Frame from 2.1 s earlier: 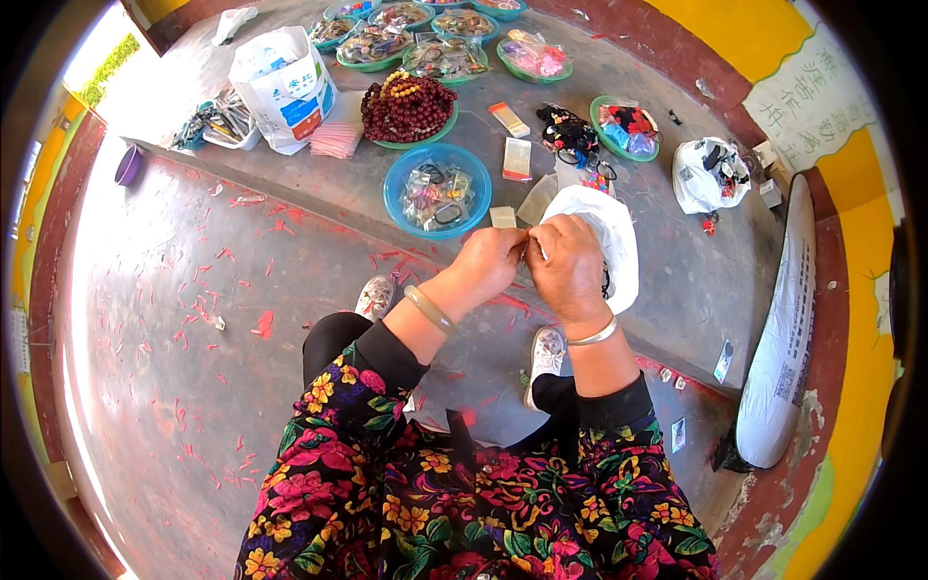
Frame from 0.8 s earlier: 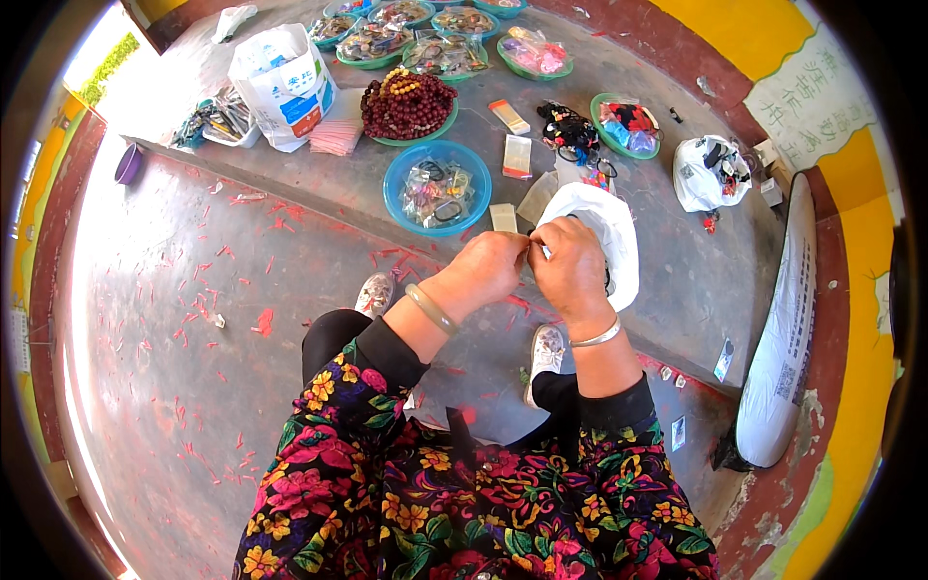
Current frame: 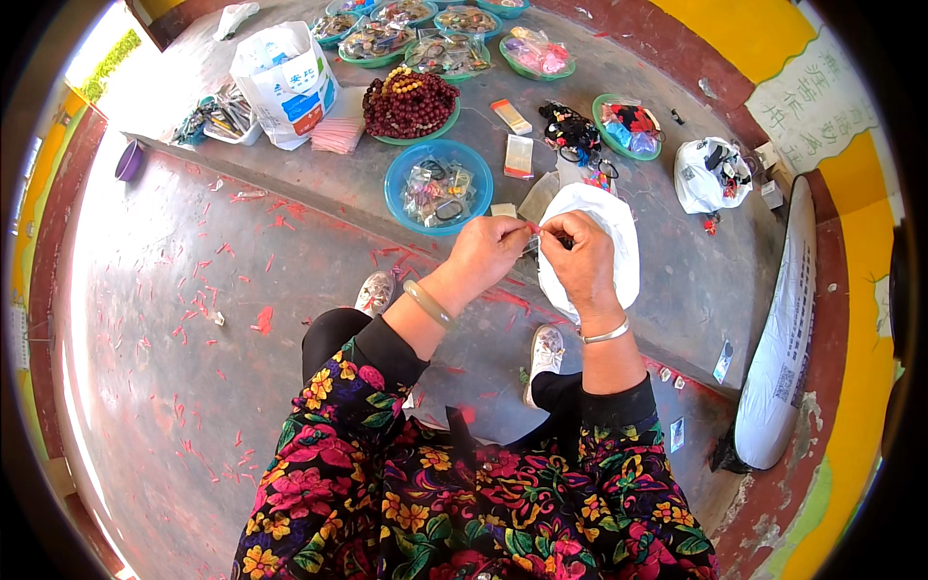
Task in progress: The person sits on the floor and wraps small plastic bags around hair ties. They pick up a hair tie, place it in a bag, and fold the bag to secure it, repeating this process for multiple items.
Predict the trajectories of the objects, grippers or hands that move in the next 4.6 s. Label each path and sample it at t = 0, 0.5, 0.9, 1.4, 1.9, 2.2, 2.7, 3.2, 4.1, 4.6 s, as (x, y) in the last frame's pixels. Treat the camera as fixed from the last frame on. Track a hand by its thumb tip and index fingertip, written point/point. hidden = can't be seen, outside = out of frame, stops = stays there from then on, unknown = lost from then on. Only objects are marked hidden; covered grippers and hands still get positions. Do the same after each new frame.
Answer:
black hair tie in small clear plastic bag: (529, 244) (529, 248) (530, 247) (485, 219) (467, 195) (420, 172) (397, 168) (407, 175) (515, 249) (518, 257)
thin red adhesive backing strip: (535, 229) (536, 230) (537, 231) (549, 227) (521, 283) (499, 283) (470, 287) (392, 346) hidden hidden
left hand: (523, 235)/(526, 234) (527, 242)/(531, 242) (525, 234)/(527, 233) (483, 189)/(496, 192) (457, 166)/(471, 167) (398, 139)/(412, 137) (372, 137)/(385, 133) (388, 140)/(398, 138) (510, 212)/(522, 214) (516, 224)/(525, 226)
right hand: (544, 237)/(548, 232) (538, 238)/(543, 234) (549, 232)/(554, 231) (567, 226)/(567, 224) (531, 285)/(526, 274) (525, 292)/(509, 266) (523, 328)/(497, 301) (499, 322)/(485, 300) (536, 229)/(534, 224) (539, 232)/(535, 223)

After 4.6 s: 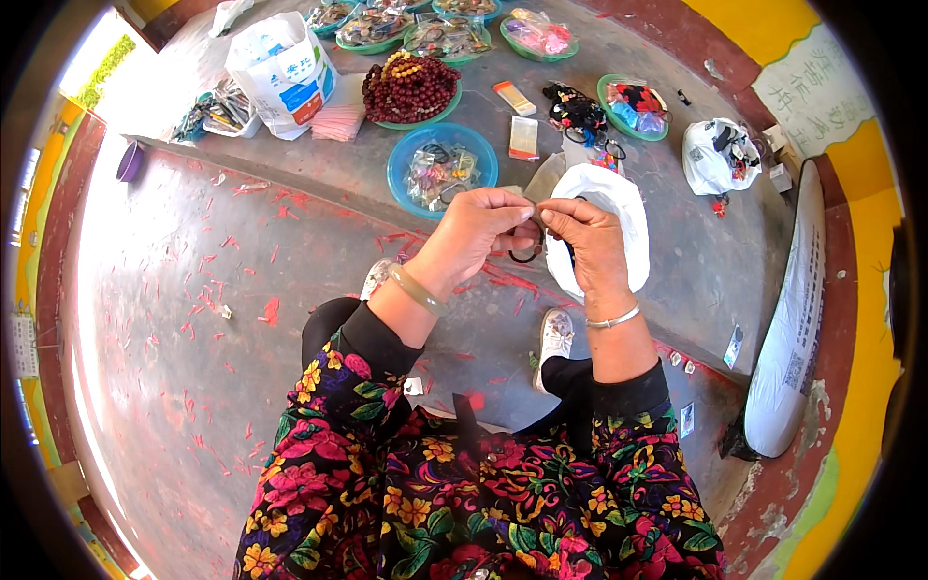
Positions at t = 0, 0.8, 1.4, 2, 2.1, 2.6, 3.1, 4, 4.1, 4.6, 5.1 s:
black hair tie in small clear plastic bag: (525, 241) (530, 242) (524, 228) (530, 227) (530, 227) (530, 235) (535, 237) (535, 228) (538, 226) (540, 220) (556, 213)
right hand: (546, 215)/(542, 205) (556, 223)/(543, 215) (554, 206)/(548, 191) (554, 203)/(549, 206) (555, 203)/(549, 206) (541, 214)/(544, 216) (550, 208)/(546, 213) (560, 201)/(553, 204) (564, 199)/(556, 201) (572, 197)/(565, 197) (591, 194)/(588, 193)

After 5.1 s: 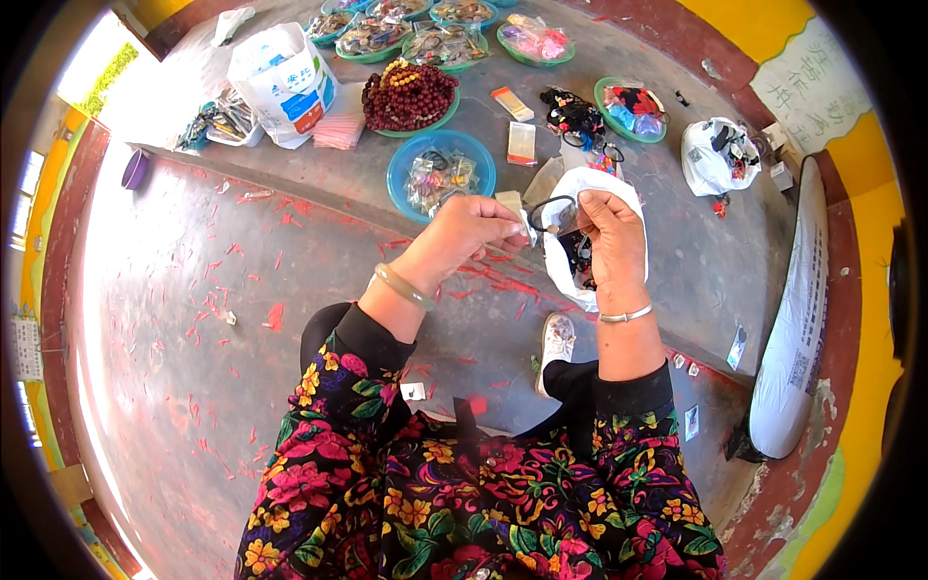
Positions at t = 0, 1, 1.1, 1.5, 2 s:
black hair tie in small clear plastic bag: (551, 216) (448, 167) stops
left hand: (515, 225)/(519, 228) (417, 188)/(422, 186) (402, 199)/(404, 198) (366, 286)/(364, 289) (365, 295)/(359, 294)
right hand: (584, 196)/(580, 195) (581, 204)/(569, 198) (585, 204)/(573, 198) (574, 207)/(563, 202) (536, 216)/(527, 216)

